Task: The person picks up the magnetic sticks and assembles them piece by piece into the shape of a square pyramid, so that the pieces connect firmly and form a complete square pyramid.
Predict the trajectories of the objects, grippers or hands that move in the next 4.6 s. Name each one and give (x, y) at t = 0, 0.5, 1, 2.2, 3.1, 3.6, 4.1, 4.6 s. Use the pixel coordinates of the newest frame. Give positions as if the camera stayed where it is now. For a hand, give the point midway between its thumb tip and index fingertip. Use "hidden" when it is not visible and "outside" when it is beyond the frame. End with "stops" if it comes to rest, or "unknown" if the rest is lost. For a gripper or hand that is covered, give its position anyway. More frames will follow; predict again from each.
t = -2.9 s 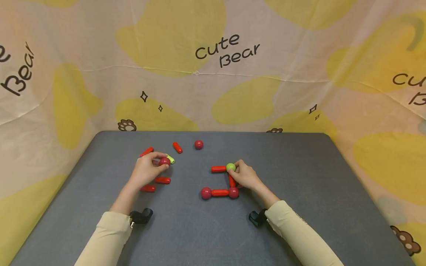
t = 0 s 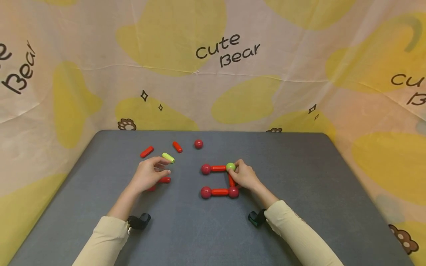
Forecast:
red magnetic stick: (162, 180) (162, 180) (162, 179) (193, 175) (202, 180) (206, 180) stops
left hand: (167, 168) (164, 178) (165, 179) (193, 173) (201, 178) (204, 177) stops

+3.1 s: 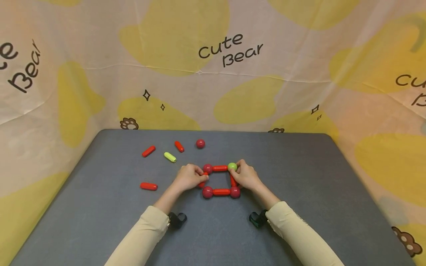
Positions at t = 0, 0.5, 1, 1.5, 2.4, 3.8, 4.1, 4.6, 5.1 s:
red magnetic stick: (148, 186) (148, 186) (148, 186) (148, 186) hidden (149, 187) (152, 184) (173, 179) (192, 176)
left hand: (203, 177) (206, 177) (206, 178) (206, 177) (176, 175) (149, 188) (152, 186) (171, 183) (192, 180)

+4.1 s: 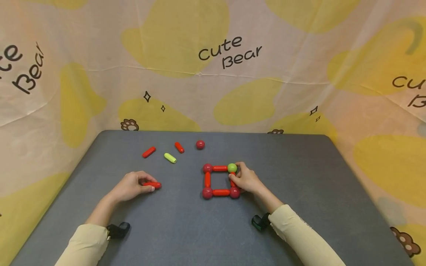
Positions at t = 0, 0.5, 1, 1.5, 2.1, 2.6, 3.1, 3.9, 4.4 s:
red magnetic ball: (208, 168) (208, 168) (208, 168) (208, 168) (208, 168) (208, 168) (207, 169) (201, 181) (201, 185)
red magnetic stick: (208, 180) (208, 180) (208, 180) (208, 180) (208, 180) (208, 180) (208, 178) (210, 191) (211, 193)
red magnetic stick: (152, 185) (173, 179) (192, 176) (207, 183) (207, 185) (208, 185) (208, 186) (222, 193) (224, 194)
left hand: (152, 187) (171, 183) (192, 180) (206, 186) (206, 186) (202, 171) (206, 169) (200, 182) (199, 186)
right hand: (230, 171) (230, 171) (230, 171) (230, 170) (231, 170) (232, 183) (232, 183) (233, 177) (231, 177)

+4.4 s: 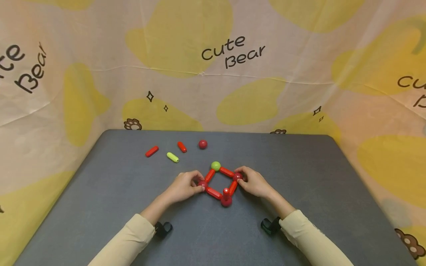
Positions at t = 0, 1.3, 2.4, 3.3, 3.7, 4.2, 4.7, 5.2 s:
lime green magnetic stick: (173, 157) (173, 157) (174, 160) (194, 171) (201, 177) (203, 179) stops
left hand: (202, 186) (174, 155) (174, 160) (194, 173) (201, 180) (203, 181) (198, 182) (200, 188)
right hand: (234, 177) (234, 178) (234, 178) (234, 178) (234, 177) (234, 177) (240, 184) (232, 193)

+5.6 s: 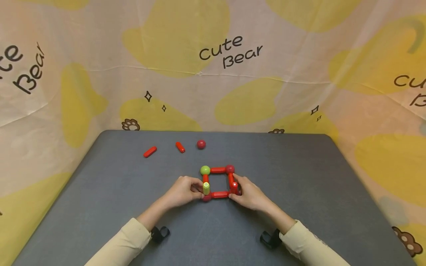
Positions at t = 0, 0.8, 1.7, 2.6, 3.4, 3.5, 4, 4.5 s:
red magnetic ball: (206, 197) (213, 199) (226, 201) stops
red magnetic stick: (220, 194) (225, 192) (233, 187) stops
red magnetic stick: (235, 188) (237, 180) (240, 173) stops
lime green magnetic stick: (206, 188) (213, 191) (227, 194) stops
red magnetic stick: (150, 151) (150, 151) (150, 151) hidden (151, 151) (151, 151) (162, 148) (182, 154)
left hand: (202, 195) (198, 172) (200, 184) (151, 144) (147, 151) (147, 151) (158, 146) (178, 155)
right hand: (229, 185) (230, 181) (233, 177) stops

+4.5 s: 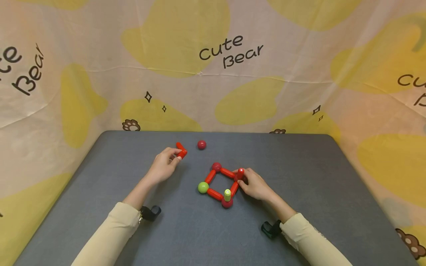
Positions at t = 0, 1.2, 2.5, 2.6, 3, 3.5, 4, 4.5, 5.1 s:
red magnetic ball: (227, 203) (227, 203) (232, 198) (234, 197) (237, 191) (237, 190) (238, 185) (239, 180) (239, 181)
red magnetic stick: (234, 188) (234, 188) (234, 183) (233, 182) (231, 179) (231, 178) (229, 174) stops
red magnetic stick: (241, 174) (241, 174) (236, 167) (234, 165) (228, 162) (227, 161) (222, 160) stops
lime green magnetic stick: (228, 195) (228, 195) (233, 191) (235, 190) (238, 184) (237, 183) (240, 178) (240, 175) (240, 175)
red magnetic stick: (182, 155) (202, 180) (204, 187) (206, 189) (211, 193) (211, 192) (218, 195) (225, 196) (224, 196)
left hand: (179, 155) (201, 183) (201, 192) (202, 194) (206, 199) (199, 177) (200, 180) (201, 185) (191, 157)
right hand: (234, 178) (234, 178) (231, 195) (231, 193) (231, 187) (231, 186) (234, 184) (234, 181) (234, 181)

